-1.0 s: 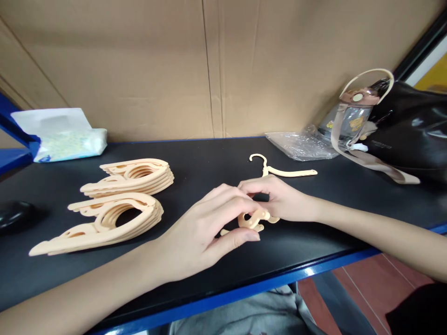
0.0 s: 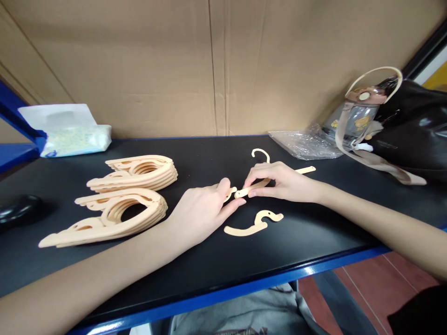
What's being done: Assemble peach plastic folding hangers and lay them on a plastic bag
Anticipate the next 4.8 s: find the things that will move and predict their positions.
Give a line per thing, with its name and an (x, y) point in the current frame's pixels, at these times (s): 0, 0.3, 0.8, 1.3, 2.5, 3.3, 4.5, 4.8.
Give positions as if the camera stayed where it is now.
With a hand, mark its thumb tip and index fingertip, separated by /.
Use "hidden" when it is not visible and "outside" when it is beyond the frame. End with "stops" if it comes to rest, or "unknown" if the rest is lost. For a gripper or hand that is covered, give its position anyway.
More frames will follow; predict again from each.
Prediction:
peach folding hanger with hook: (265, 181) (267, 181) (267, 184) (266, 185) (251, 183) (234, 196) (215, 173) (200, 180)
peach curved hanger end piece: (230, 194) (231, 195) (232, 199) hidden hidden (222, 170) (237, 174) (232, 173)
peach curved hanger end piece: (256, 224) (256, 224) (256, 224) (256, 224) (256, 224) (257, 224) (265, 189) (260, 189)
left hand: (240, 200)/(224, 201) (238, 200)/(224, 202) (236, 204)/(221, 206) (235, 204)/(221, 208) (217, 190)/(232, 185) (229, 190)/(227, 192) (232, 202)/(242, 193) (244, 199)/(240, 202)
right hand: (250, 196)/(248, 193) (250, 197)/(249, 195) (247, 199)/(246, 198) (247, 200)/(243, 199) (254, 186)/(258, 182) (270, 227)/(258, 218) (266, 195)/(266, 194) (259, 194)/(261, 194)

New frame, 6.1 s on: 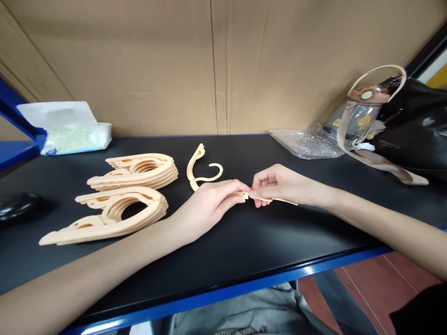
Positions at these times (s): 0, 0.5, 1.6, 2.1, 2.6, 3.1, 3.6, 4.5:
peach folding hanger with hook: (193, 182) (191, 182) (198, 180) (199, 178) (200, 180) (202, 179) (203, 181) (228, 184)
peach curved hanger end piece: (200, 153) (184, 153) (178, 157) (184, 156) (193, 156) (194, 154) (200, 154) (198, 165)
peach curved hanger end piece: (270, 199) (271, 201) (275, 199) (275, 197) (275, 197) (274, 203) (269, 208) (263, 164)
left hand: (244, 197)/(253, 198) (243, 197)/(249, 199) (252, 204)/(256, 195) (252, 203)/(254, 192) (253, 204)/(245, 199) (252, 204)/(246, 199) (254, 207)/(249, 207) (235, 188)/(231, 176)
right hand: (249, 197)/(255, 202) (247, 199)/(258, 203) (255, 197)/(257, 204) (253, 193)/(267, 198) (254, 195)/(268, 202) (253, 194)/(271, 206) (257, 202)/(273, 216) (280, 178)/(274, 186)

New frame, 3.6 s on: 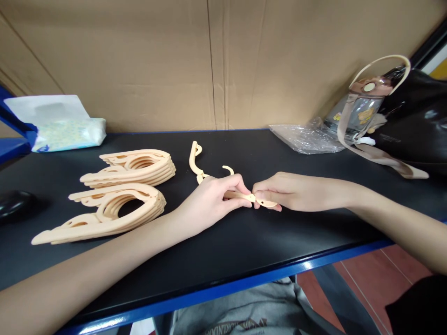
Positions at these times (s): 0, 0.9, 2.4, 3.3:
peach folding hanger with hook: (201, 177) (227, 180) (254, 194) (248, 190)
peach curved hanger end piece: (198, 149) (196, 161) hidden hidden
peach curved hanger end piece: (269, 204) (264, 159) hidden hidden
left hand: (254, 203)/(249, 203) (234, 184)/(230, 172) (246, 210)/(244, 175) (243, 206)/(248, 176)
right hand: (257, 198)/(274, 211) (280, 173)/(274, 181) (253, 188)/(246, 185) (248, 196)/(249, 200)

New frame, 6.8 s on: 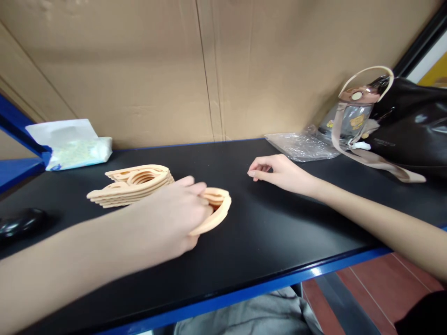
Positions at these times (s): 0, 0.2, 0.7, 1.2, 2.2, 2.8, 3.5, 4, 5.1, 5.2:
peach folding hanger with hook: (213, 202) (235, 172) (235, 150) (234, 149) (228, 148) stops
stack of folded peach hangers: (208, 212) (231, 181) (231, 156) (229, 156) stops
clear plastic bag: (301, 145) (301, 145) (296, 148) (288, 148) (280, 204) (251, 211) (250, 208) (250, 206) (255, 214) (254, 215)
left hand: (191, 224)/(191, 231) (215, 192)/(213, 195) (226, 168)/(227, 161) (224, 162)/(226, 159) (228, 155)/(236, 142) (219, 214)/(215, 186) (222, 245)/(216, 188) (223, 244)/(218, 187) (226, 240)/(218, 181) (223, 218)/(212, 175)
right hand: (251, 174)/(251, 178) (262, 156)/(261, 159) (283, 154)/(291, 141) (277, 167)/(283, 164) (248, 261)/(244, 211) (274, 187)/(274, 191) (266, 188)/(268, 175) (276, 176)/(272, 152) (261, 232)/(235, 194) (263, 238)/(234, 188)

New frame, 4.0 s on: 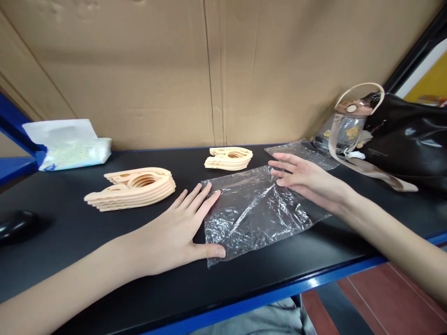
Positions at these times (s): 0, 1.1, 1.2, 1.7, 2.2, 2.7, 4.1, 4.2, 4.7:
peach folding hanger with hook: (230, 154) (230, 154) (230, 154) (230, 154) (230, 154) (230, 154) (239, 149) (253, 149) (297, 192)
clear plastic bag: (253, 212) (258, 220) (257, 222) (249, 224) (253, 224) (250, 226) (247, 222) stops
left hand: (226, 251)/(220, 192) (229, 247)/(220, 186) (226, 224)/(215, 180) (223, 207)/(215, 175) (220, 207)/(215, 180) (217, 204)/(213, 179) (208, 195)/(208, 178) (208, 198)/(207, 177) (211, 220)/(209, 181)
right hand: (278, 182)/(274, 158) (264, 239)/(238, 200) (266, 245)/(238, 194) (260, 240)/(233, 204) (271, 185)/(264, 181) (269, 180)/(274, 170) (239, 163)/(234, 132) (253, 165)/(249, 131) (299, 207)/(286, 177)

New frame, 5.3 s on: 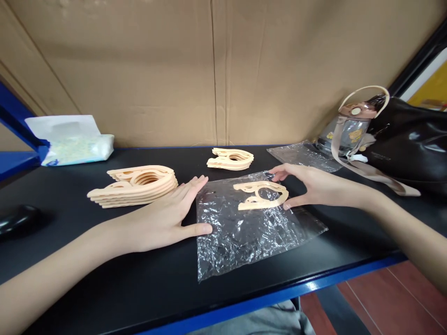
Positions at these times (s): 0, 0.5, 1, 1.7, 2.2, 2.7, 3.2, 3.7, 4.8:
peach folding hanger with hook: (263, 195) (238, 195) (225, 196) stops
folded peach plastic hanger: (232, 155) (232, 155) (232, 155) (232, 155) (232, 155) (230, 155) (242, 148) (303, 196) (279, 224)
right hand: (281, 207)/(269, 176) (259, 199)/(255, 171) (253, 201)/(249, 174) (269, 178)/(262, 165) (237, 170)/(234, 145) (230, 170)/(226, 145) (242, 162)/(239, 133) (307, 205)/(291, 171) (298, 216)/(278, 192)

